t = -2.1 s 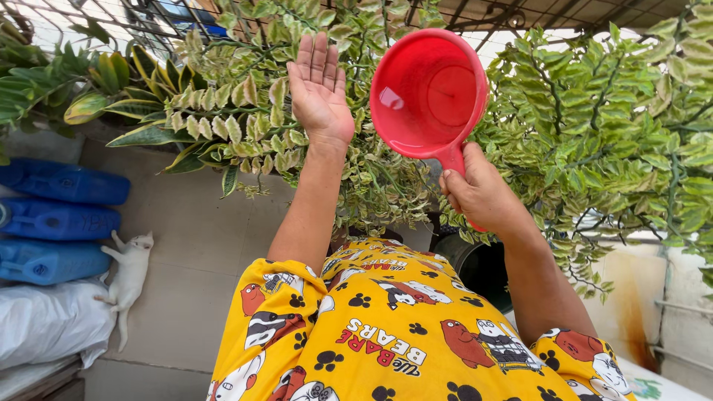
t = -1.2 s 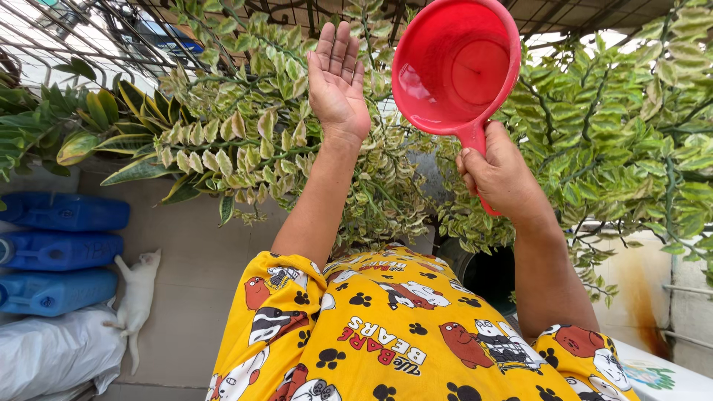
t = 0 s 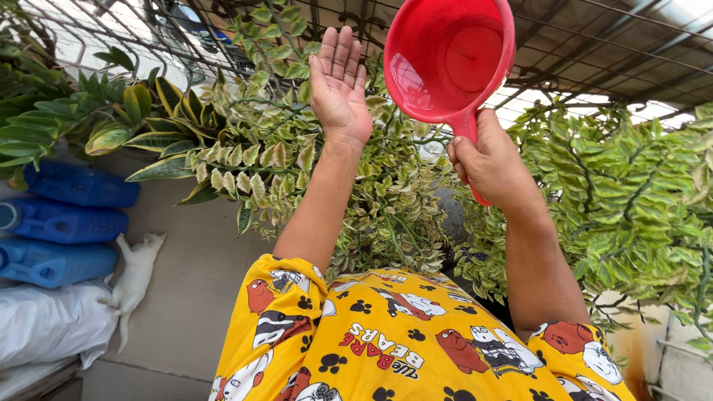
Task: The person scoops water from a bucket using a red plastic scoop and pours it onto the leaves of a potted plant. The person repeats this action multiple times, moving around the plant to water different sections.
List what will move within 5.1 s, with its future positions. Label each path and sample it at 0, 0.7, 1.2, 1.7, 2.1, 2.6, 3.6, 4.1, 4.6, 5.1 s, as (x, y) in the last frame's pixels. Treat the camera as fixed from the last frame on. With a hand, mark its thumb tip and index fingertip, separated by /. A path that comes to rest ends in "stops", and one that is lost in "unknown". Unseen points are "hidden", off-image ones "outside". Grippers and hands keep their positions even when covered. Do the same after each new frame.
red plastic scoop: (449, 59) (367, 58) (316, 72) (285, 88) (276, 96) (336, 75) (523, 80) (580, 92) (577, 74) (532, 44)
left hand: (310, 59)/(332, 30) (251, 72)/(267, 41) (211, 99)/(223, 68) (184, 118)/(195, 87) (178, 127)/(188, 95) (219, 106)/(230, 75) (361, 67)/(382, 43) (421, 61)/(445, 41) (432, 48)/(458, 27) (398, 31)/(423, 7)
right hand: (455, 137)/(455, 122) (388, 129)/(387, 111) (347, 138)/(351, 127) (324, 152)/(327, 140) (317, 161)/(322, 149) (362, 145)/(365, 132) (510, 152)/(514, 142) (554, 165)/(558, 156) (553, 148)/(556, 136) (514, 121)/(519, 103)

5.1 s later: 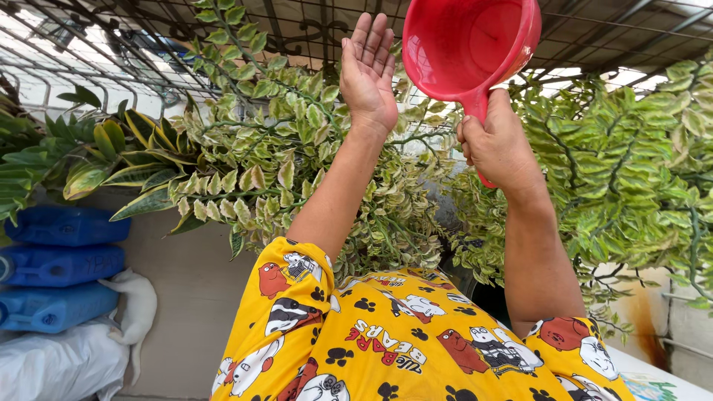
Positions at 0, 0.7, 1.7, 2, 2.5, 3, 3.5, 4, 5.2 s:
red plastic scoop: (471, 40) (371, 31) (255, 81) (245, 99) (259, 125) (280, 150) (316, 166) (361, 180) (423, 193)
left hand: (343, 42)/(366, 15) (261, 61)/(277, 30) (152, 124)/(159, 92) (146, 137)/(152, 104) (152, 149)/(160, 117) (173, 171)/(181, 139) (194, 173)/(203, 141) (219, 177)/(231, 146) (280, 179)/(298, 150)
right hand: (466, 118)/(469, 99) (385, 107)/(389, 91) (295, 142)/(303, 127) (285, 159)/(294, 144) (300, 184)/(311, 168) (322, 212)/(330, 196) (353, 232)/(362, 215) (391, 247)/(399, 226) (442, 269)/(455, 249)

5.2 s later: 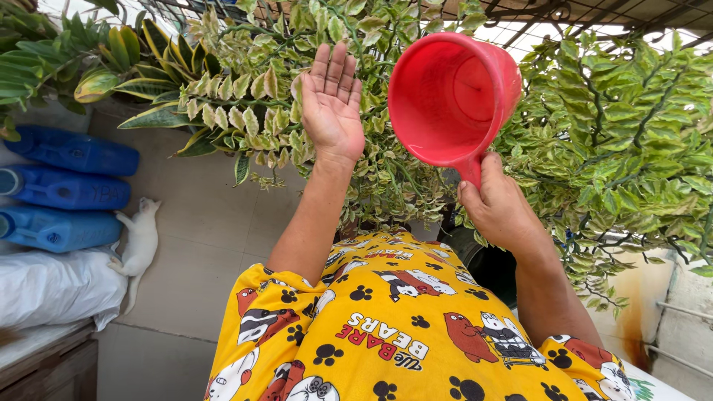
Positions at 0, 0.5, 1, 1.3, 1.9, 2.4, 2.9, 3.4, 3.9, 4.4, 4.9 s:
red plastic scoop: (453, 101) (433, 105) (474, 118) (508, 110) (546, 40) outside outside outside outside outside outside
left hand: (303, 75)/(324, 46) (308, 90)/(328, 61) (346, 81)/(368, 54) (365, 69)/(388, 44) (391, 4)/outside outside outside (127, 31)/outside (83, 43)/outside outside outside
right hand: (463, 183)/(477, 166) (450, 186)/(461, 166) (481, 199)/(495, 180) (502, 192)/(521, 180) (527, 135)/(545, 122) (482, 84)/(502, 65) (379, 65)/(396, 37) (281, 67)/(289, 39) (233, 67)/(245, 42) (290, 22)/outside (380, 1)/outside

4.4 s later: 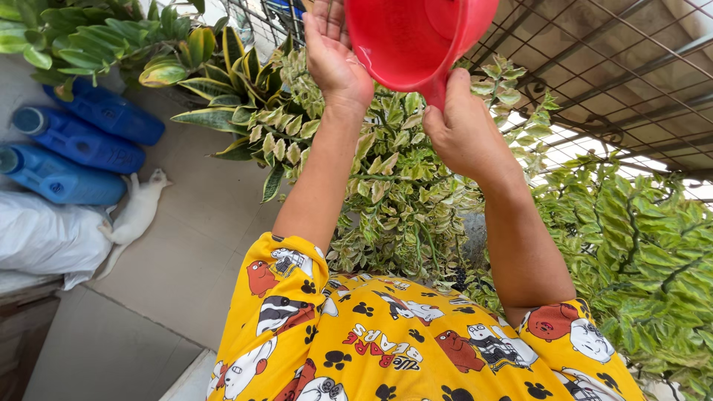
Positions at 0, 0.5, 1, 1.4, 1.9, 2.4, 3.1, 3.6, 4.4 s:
red plastic scoop: (419, 28) (522, 34) (606, 60) (645, 90) (626, 118) (553, 107) (428, 91) (406, 110) (494, 173)
left hand: (304, 15)/outside (383, 4)/outside (442, 19)/outside (475, 36)/(502, 20) (474, 65)/(502, 45) (421, 74)/(447, 53) (319, 82)/(339, 58) (302, 102)/(321, 77) (383, 127)/(406, 107)
right hand: (428, 106)/(443, 86) (510, 111)/(529, 96) (578, 132)/(598, 118) (609, 159)/(626, 154) (589, 192)/(611, 181) (533, 184)/(555, 171) (440, 156)/(454, 139) (427, 184)/(439, 166) (496, 251)/(510, 233)

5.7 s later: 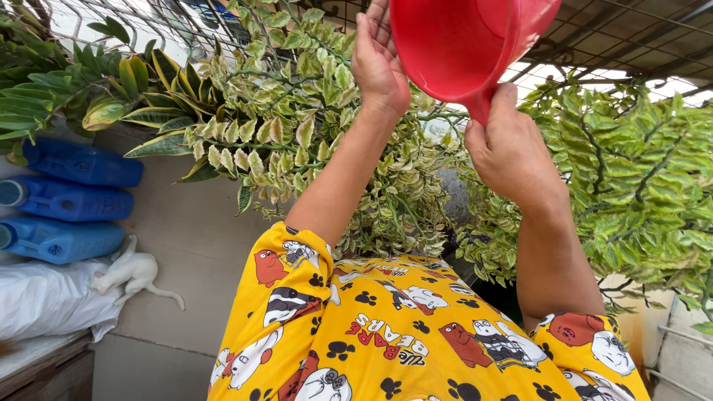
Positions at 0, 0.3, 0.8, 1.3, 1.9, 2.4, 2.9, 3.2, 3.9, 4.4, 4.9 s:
red plastic scoop: (469, 33) (426, 23) (370, 33) (403, 35) (477, 54) (598, 126) outside outside outside (501, 374) (488, 373)
left hand: (356, 17)/outside (312, 9)/outside (260, 32)/(281, 2) (288, 52)/(310, 25) (372, 35)/(403, 12) (475, 61)/(516, 46) (595, 191)/(637, 192) (617, 284)/(661, 293) (604, 322)/(628, 326) (615, 358)/(630, 364) (621, 347)/(628, 347)
right hand: (473, 120)/(494, 98) (443, 105)/(461, 80) (398, 125)/(414, 105) (420, 136)/(434, 115) (472, 145)/(492, 125) (563, 206)/(577, 171) outside/(702, 374) outside outside (481, 376)/(476, 382) (469, 374)/(475, 381)

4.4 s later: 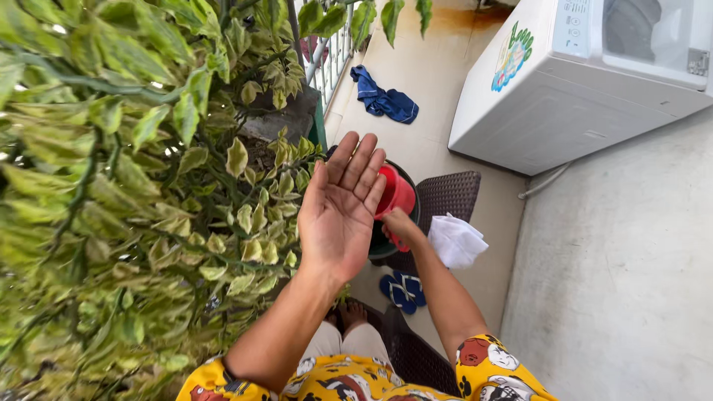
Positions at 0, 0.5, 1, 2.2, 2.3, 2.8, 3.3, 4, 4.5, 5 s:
red plastic scoop: (393, 193) (402, 190) (405, 194) (402, 180) (407, 179) (457, 171) (540, 144) outside outside outside
left hand: (318, 164)/(354, 137) (337, 123)/(361, 98) (342, 95)/(372, 72) (338, 145)/(357, 126) (339, 150)/(359, 132) (338, 138)/(366, 116) (301, 108)/(351, 65) outside outside outside
right hand: (382, 216)/(382, 226) (387, 212)/(401, 207) (376, 212)/(391, 207) (403, 205)/(403, 212) (410, 207)/(410, 216) (458, 216)/(458, 219) (560, 243)/(540, 232) (519, 191)/(448, 136) outside outside

